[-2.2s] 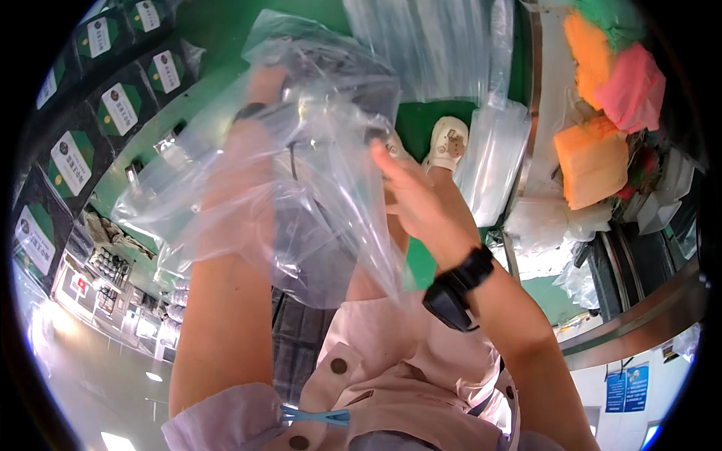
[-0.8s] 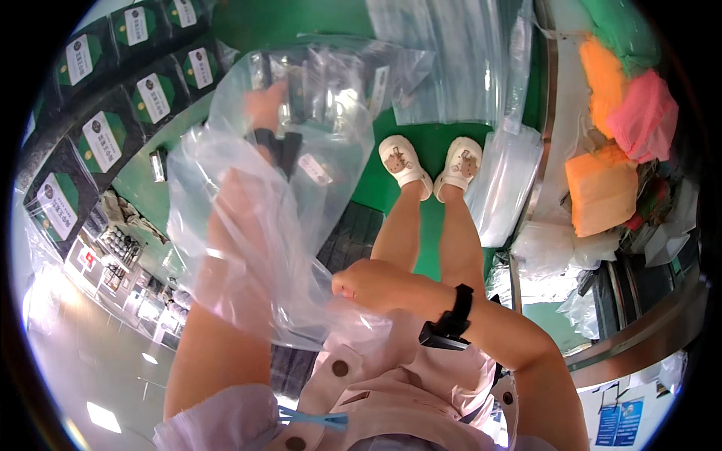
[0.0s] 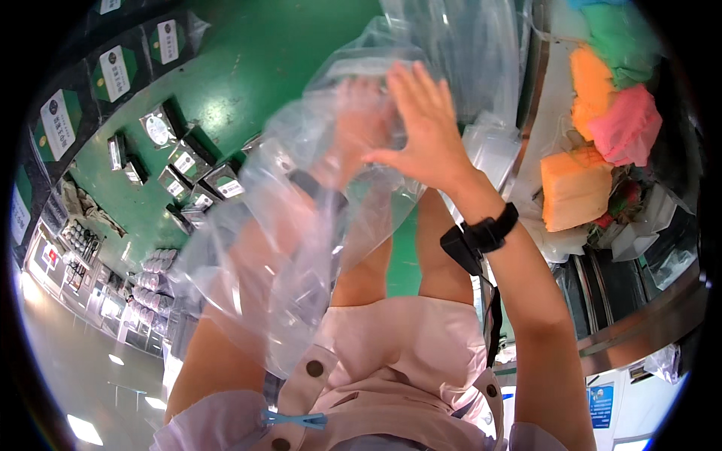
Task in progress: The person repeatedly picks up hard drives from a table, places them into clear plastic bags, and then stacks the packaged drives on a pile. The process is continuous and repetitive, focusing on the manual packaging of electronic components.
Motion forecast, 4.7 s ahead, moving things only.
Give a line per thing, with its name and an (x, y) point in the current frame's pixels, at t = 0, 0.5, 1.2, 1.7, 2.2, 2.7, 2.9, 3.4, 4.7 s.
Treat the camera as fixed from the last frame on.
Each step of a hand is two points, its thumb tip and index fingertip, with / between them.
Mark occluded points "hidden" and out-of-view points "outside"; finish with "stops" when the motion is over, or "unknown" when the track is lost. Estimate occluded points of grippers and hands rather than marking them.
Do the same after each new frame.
large clear plastic bag: (305, 192) (329, 178) (252, 153) (275, 169) (275, 154) (294, 101) stops
bunch of dark packets with white labels: (361, 96) (362, 92) (337, 64) (349, 82) (364, 113) (364, 113) hidden hidden hidden
dark square packet with green label: hidden hidden hidden hidden (683, 255) (690, 229) hidden (675, 292) (651, 332)
left hand: (391, 116)/(382, 81) (373, 105)/(359, 70) (381, 113)/(345, 63) (351, 116)/(331, 62) (310, 172)/(310, 156) outside/(380, 439) unknown
right hand: (378, 137)/(388, 84) (340, 248)/(335, 241) (346, 177)/(352, 188) (381, 225)/(382, 230) (426, 281)/(439, 258) (676, 314)/(671, 294) (674, 363)/(680, 338) (681, 328)/(677, 316) (671, 365)/(683, 320)

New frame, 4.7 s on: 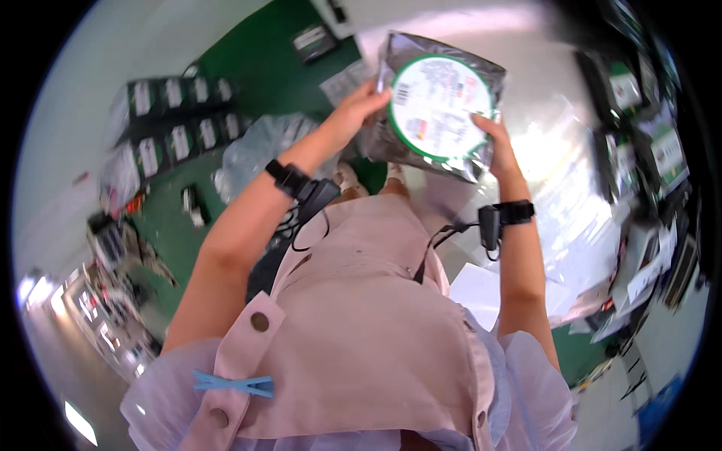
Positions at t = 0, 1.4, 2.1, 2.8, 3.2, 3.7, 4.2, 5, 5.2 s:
large clear plastic bag: (265, 152) (220, 161) (248, 146) (281, 168) (266, 170) (295, 165) (307, 154) (293, 146) (293, 146)
dark square packet with green label: (412, 122) (261, 207) (246, 159) (305, 191) (304, 163) (294, 178) hidden hidden hidden
dark square packet with green label: (438, 106) (234, 199) (229, 153) (279, 176) (278, 156) hidden hidden hidden hidden
dark square packet with green label: (617, 173) (617, 173) (617, 173) (617, 173) (617, 173) (617, 173) (617, 173) (485, 155) (480, 114)
dark square packet with green label: (662, 149) (662, 149) (662, 149) (662, 149) (662, 149) (662, 149) (662, 149) (662, 149) (611, 149)
left hand: (385, 97)/(390, 83) (255, 226)/(244, 218) (232, 170)/(244, 162) (283, 210)/(279, 198) (297, 162)/(287, 163) (315, 174)/(310, 163) (295, 192)/(298, 185) (462, 118)/(495, 106) (447, 104)/(449, 90)
right hand: (477, 115)/(473, 99) (238, 186)/(232, 180) (281, 192)/(282, 180) (295, 152)/(307, 143) (277, 221)/(298, 206) (295, 206)/(301, 211) (599, 213)/(594, 220) (561, 195)/(557, 185) (608, 186)/(607, 200)

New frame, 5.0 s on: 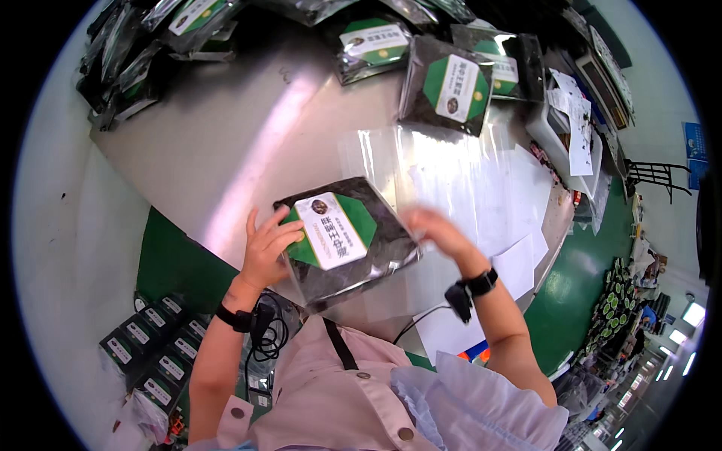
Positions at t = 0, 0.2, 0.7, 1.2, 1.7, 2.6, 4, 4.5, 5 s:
large clear plastic bag: (276, 321) (276, 321) (276, 321) (276, 321) (276, 321) (269, 342) (227, 331) (251, 318) (256, 302)
dark square packet with green label: (344, 239) (301, 228) (291, 232) (284, 238) (274, 268) (238, 353) (245, 328) (245, 319) hidden
dark square packet with green label: (448, 87) (448, 94) (326, 182) (301, 220) (203, 323) (174, 395) (200, 338) hidden hidden
left hand: (288, 251)/(291, 227) (271, 252)/(266, 237) (265, 254)/(264, 246) (258, 257)/(260, 249) (218, 310)/(218, 286) (243, 377)/(235, 378) (246, 332)/(242, 327) (264, 333)/(249, 322) (274, 341)/(269, 329)
right hand: (420, 208)/(417, 197) (464, 136)/(481, 140) (376, 239)/(381, 215) (357, 193)/(357, 183) (272, 261)/(269, 240) (262, 316)/(259, 305) (238, 309)/(243, 308) (311, 251)/(315, 236) (386, 124)/(397, 114)

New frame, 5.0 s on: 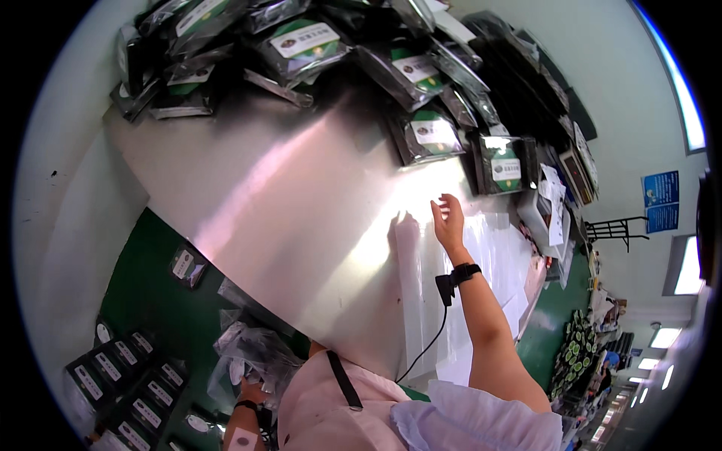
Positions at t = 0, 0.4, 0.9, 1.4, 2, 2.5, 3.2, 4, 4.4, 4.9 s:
large clear plastic bag: (254, 355) (253, 357) (250, 361) (267, 399) (246, 383) (245, 379) (254, 389) (231, 391) (224, 388) (218, 397)
dark square packet with green label: (406, 73) (406, 73) (388, 114) (201, 400) (231, 395) (242, 397) (234, 355) hidden hidden hidden
left hand: (272, 396)/(265, 384) (282, 402)/(269, 389) (275, 393)/(270, 389) (221, 414)/(225, 395) (245, 419)/(230, 415) (263, 406)/(252, 392) (220, 357)/(210, 350) (236, 375)/(218, 369) (250, 363)/(222, 353) (256, 370)/(244, 350)
right hand: (431, 202)/(440, 195) (427, 104)/(432, 96) (415, 149)/(419, 161) (245, 395)/(240, 393) (237, 350)/(233, 342) (239, 378)/(240, 377) (240, 377)/(241, 372) (248, 390)/(261, 391) (250, 378)/(264, 382) (240, 405)/(255, 402)

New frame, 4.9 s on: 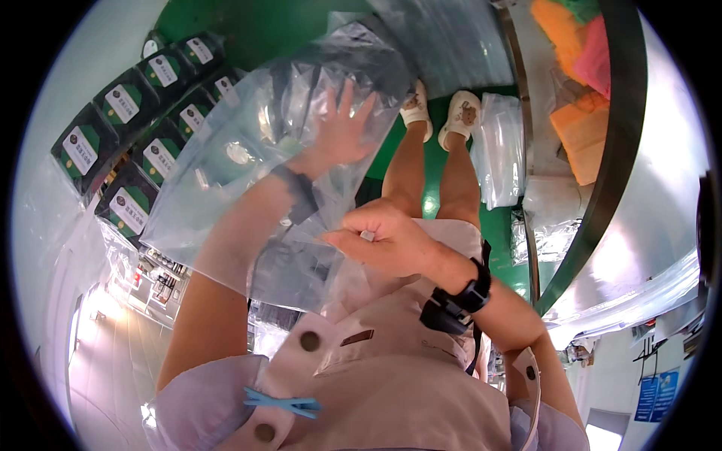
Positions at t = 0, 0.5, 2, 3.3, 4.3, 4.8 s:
large clear plastic bag: (276, 169) (276, 167) (331, 158) (299, 136) (287, 150) (305, 174)
left hand: (368, 135)/(369, 94) (339, 126)/(330, 94) (332, 134)/(334, 106) (371, 126)/(369, 78) (288, 74)/(269, 72) (306, 121)/(297, 102)
right hand: (325, 244)/(359, 245) (336, 232)/(370, 234) (298, 153)/(292, 130) (346, 205)/(362, 235) (366, 96)/(385, 82) (363, 114)/(375, 100)

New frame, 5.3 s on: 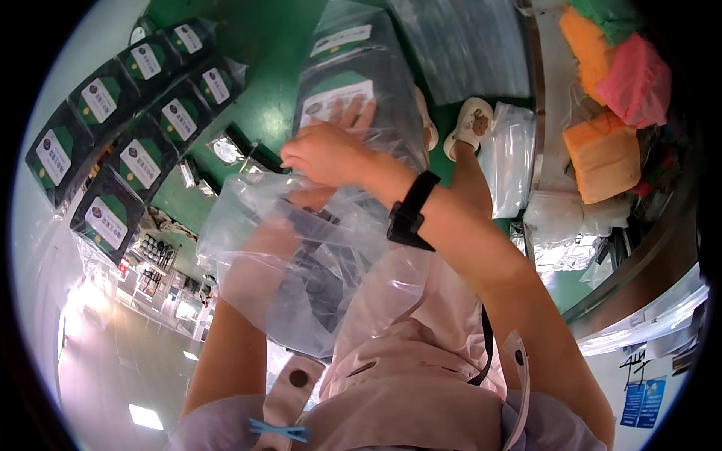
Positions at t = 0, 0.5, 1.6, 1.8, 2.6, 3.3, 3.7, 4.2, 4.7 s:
large clear plastic bag: (327, 192) (313, 190) (368, 140) (361, 136) (272, 240) stops
left hand: (368, 142)/(370, 105) (342, 86)/(333, 49) (365, 86)/(321, 23) (361, 67)/(326, 7) (257, 409)/(261, 393) outside (446, 448)/(447, 437) outside outside
right hand: (294, 172)/(290, 164) (283, 168)/(278, 156) (387, 221)/(386, 251) (388, 213)/(388, 244) (524, 394)/(524, 386) (514, 398)/(511, 391) (460, 383)/(458, 377) outside outside

